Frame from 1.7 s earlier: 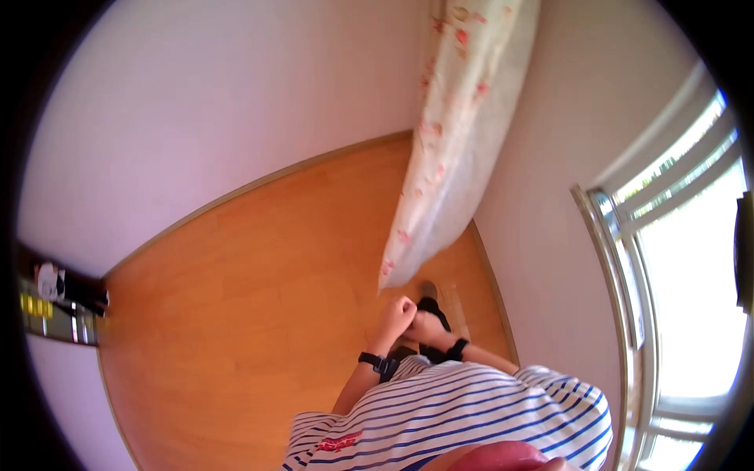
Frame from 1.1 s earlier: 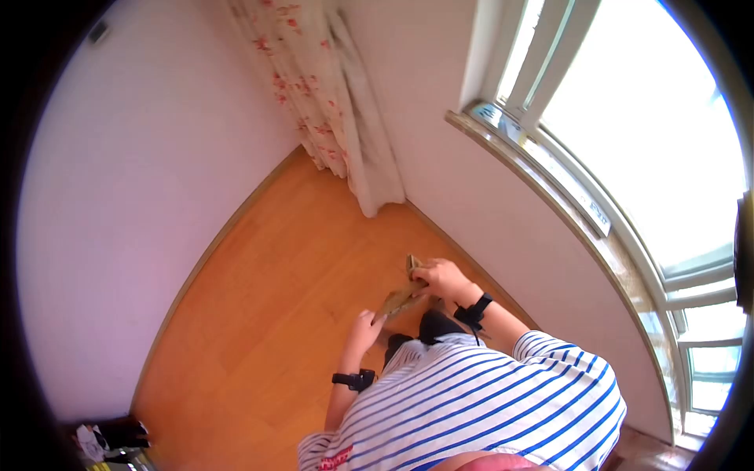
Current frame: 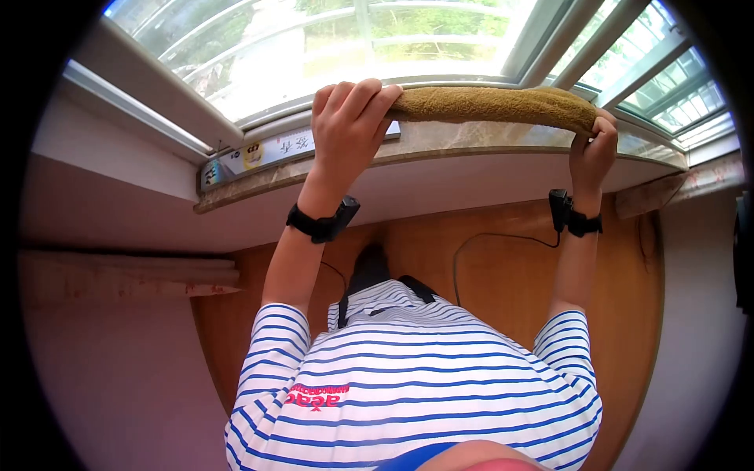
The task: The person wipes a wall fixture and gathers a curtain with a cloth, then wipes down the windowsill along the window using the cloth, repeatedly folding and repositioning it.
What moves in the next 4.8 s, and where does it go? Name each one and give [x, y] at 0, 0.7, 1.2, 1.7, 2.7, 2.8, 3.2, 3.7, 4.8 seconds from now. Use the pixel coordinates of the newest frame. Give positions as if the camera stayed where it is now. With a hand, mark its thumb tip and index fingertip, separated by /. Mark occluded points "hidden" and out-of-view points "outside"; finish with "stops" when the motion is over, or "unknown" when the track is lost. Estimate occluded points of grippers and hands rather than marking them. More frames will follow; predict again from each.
mustard-brown cleaning cloth: [495, 105] [484, 118] [503, 98] [529, 115] [555, 77] [537, 89] [531, 101] [511, 121] [507, 143]
left hand: [387, 112]/[400, 93] [428, 142]/[420, 123] [431, 120]/[434, 111] [462, 119]/[451, 110] [462, 53]/[459, 45] [443, 50]/[439, 48] [456, 112]/[453, 108] [458, 103]/[453, 104] [451, 116]/[445, 116]
right hand: [578, 117]/[587, 120] [542, 126]/[551, 125] [563, 104]/[564, 104] [585, 111]/[586, 100] [618, 99]/[612, 92] [605, 105]/[600, 99] [597, 127]/[592, 120] [563, 121]/[562, 117] [562, 139]/[558, 133]

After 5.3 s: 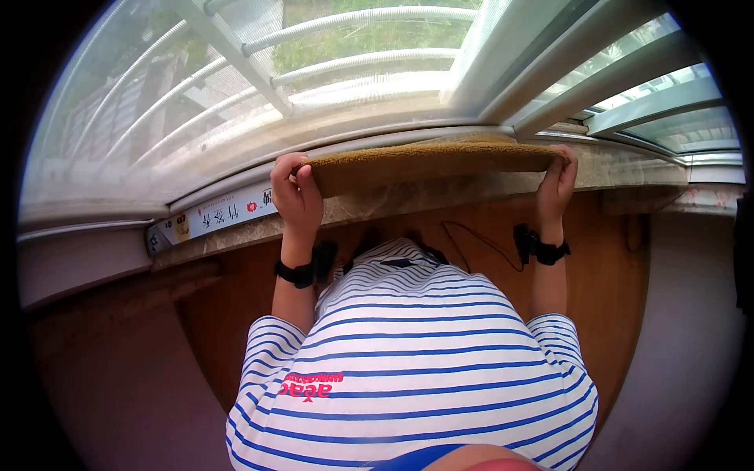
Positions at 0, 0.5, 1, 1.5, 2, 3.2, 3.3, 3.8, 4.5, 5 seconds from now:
mustard-brown cleaning cloth: [430, 160] [411, 189] [458, 157] [514, 155] [600, 169] [668, 176] [673, 177] [684, 179] [687, 187] [682, 192]
left hand: [306, 163]/[300, 156] [329, 180]/[325, 176] [397, 185]/[403, 159] [482, 185]/[479, 152] [579, 182]/[585, 158] [664, 182]/[666, 173] [670, 184]/[671, 174] [682, 187]/[683, 178] [684, 193]/[686, 186] [680, 199]/[683, 195]
right hand: [557, 157]/[551, 146] [498, 163]/[499, 151] [406, 168]/[409, 144] [488, 162]/[485, 140] [594, 169]/[595, 154] [671, 182]/[672, 173] [676, 182]/[677, 174] [685, 182]/[685, 176] [688, 191]/[689, 186] [676, 200]/[680, 191]

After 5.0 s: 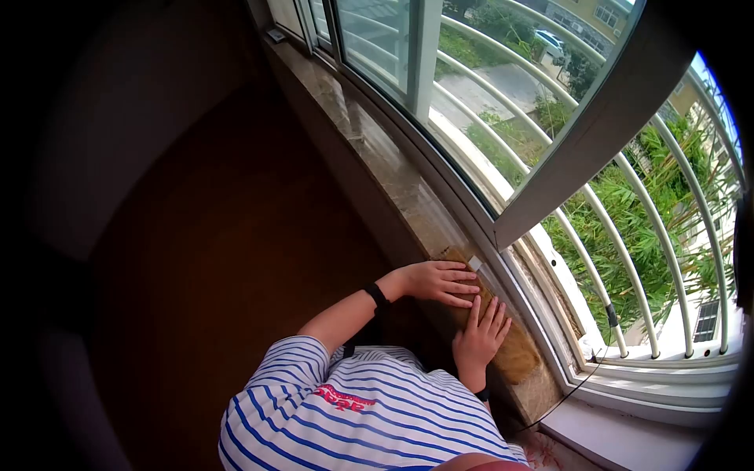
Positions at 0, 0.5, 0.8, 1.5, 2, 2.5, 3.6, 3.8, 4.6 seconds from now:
mustard-brown cleaning cloth: [485, 316] [425, 235] [417, 220] [357, 152] [331, 111] [308, 87] [269, 50] [260, 47] [269, 42]
left hand: [452, 296]/[472, 304] [390, 232]/[409, 219] [390, 209]/[405, 199] [338, 150]/[350, 141] [314, 110]/[323, 101] [292, 90]/[296, 81] [259, 53]/[262, 49] [252, 49]/[255, 44] [264, 43]/[265, 43]
right hand: [462, 325]/[478, 297] [407, 239]/[419, 216] [408, 221]/[412, 203] [357, 165]/[361, 152] [327, 121]/[332, 109] [309, 95]/[312, 81] [265, 55]/[268, 49] [259, 51]/[261, 45] [260, 44]/[261, 40]

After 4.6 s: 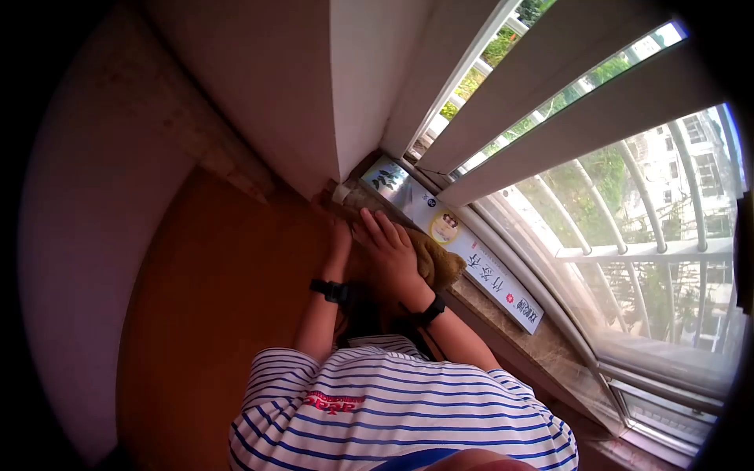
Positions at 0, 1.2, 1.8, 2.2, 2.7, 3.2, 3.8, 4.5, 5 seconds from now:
mustard-brown cleaning cloth: [406, 241] [501, 279] [468, 235] [527, 290] [577, 356] [576, 355] [625, 369] [582, 359] [572, 354]
left hand: [334, 199]/[326, 190] [464, 240]/[474, 233] [431, 198]/[441, 190] [479, 260]/[491, 252] [559, 345]/[568, 340] [554, 352]/[564, 348] [606, 345]/[620, 346] [574, 335]/[586, 324] [551, 360]/[570, 348]
right hand: [368, 250]/[358, 224] [528, 321]/[541, 303] [488, 278]/[493, 254] [544, 325]/[564, 308] [580, 378]/[593, 368] [579, 375]/[581, 373] [629, 401]/[631, 399] [602, 372]/[605, 368] [573, 363]/[579, 351]

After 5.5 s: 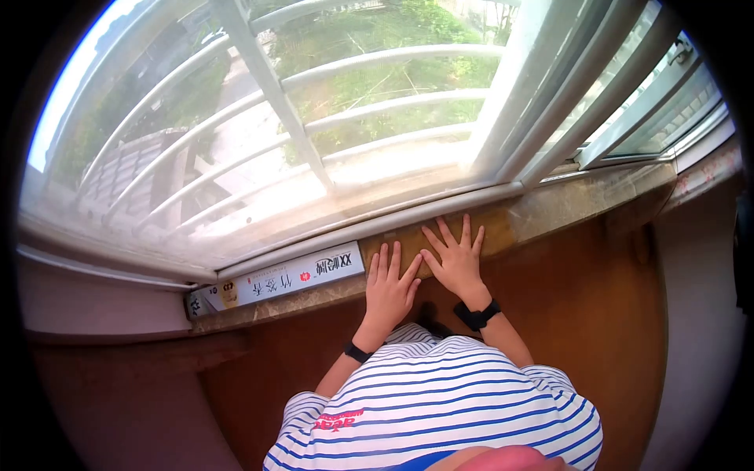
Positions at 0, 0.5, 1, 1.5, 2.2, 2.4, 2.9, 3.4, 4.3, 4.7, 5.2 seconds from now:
mustard-brown cleaning cloth: [434, 243] [474, 228] [543, 202] [577, 190] [625, 176] [645, 175] [665, 177] [669, 170] [674, 185] [673, 197] [664, 211]
left hand: [418, 280]/[421, 255] [475, 246]/[468, 222] [541, 212]/[536, 194] [578, 199]/[570, 186] [624, 186]/[620, 175] [644, 182]/[642, 172] [664, 185]/[664, 175] [670, 175]/[668, 166] [679, 191]/[677, 183] [676, 202]/[676, 194] [667, 217]/[667, 211]
right hand: [423, 253]/[425, 229] [485, 219]/[488, 200] [555, 202]/[553, 187] [587, 191]/[582, 177] [632, 180]/[628, 169] [650, 179]/[648, 169] [669, 181]/[668, 175] [673, 169]/[672, 163] [677, 188]/[677, 178] [675, 201]/[675, 188] [666, 212]/[665, 208]

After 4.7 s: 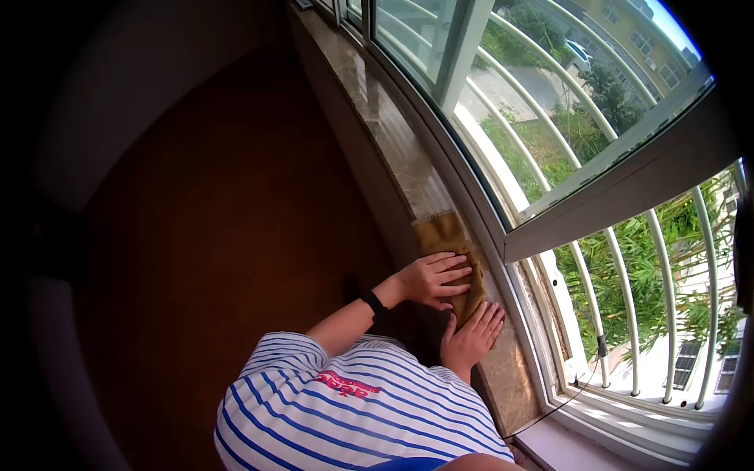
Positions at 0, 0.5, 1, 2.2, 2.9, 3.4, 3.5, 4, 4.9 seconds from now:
mustard-brown cleaning cloth: [454, 271] [393, 185] [359, 129] [309, 42] [304, 30] [291, 18] [289, 16] [300, 10] [313, 8]
left hand: [449, 305]/[467, 286] [385, 200]/[391, 186] [351, 139]/[356, 130] [303, 47]/[305, 44] [295, 31]/[298, 31] [287, 24]/[291, 20] [285, 22]/[289, 18] [293, 11]/[300, 6] [308, 11]/[312, 7]
right hand: [454, 313]/[487, 301] [400, 213]/[401, 192] [365, 142]/[364, 125] [311, 44]/[311, 37] [306, 33]/[307, 29] [291, 17]/[293, 14] [288, 15]/[290, 11] [301, 16]/[303, 9] [314, 11]/[316, 6]

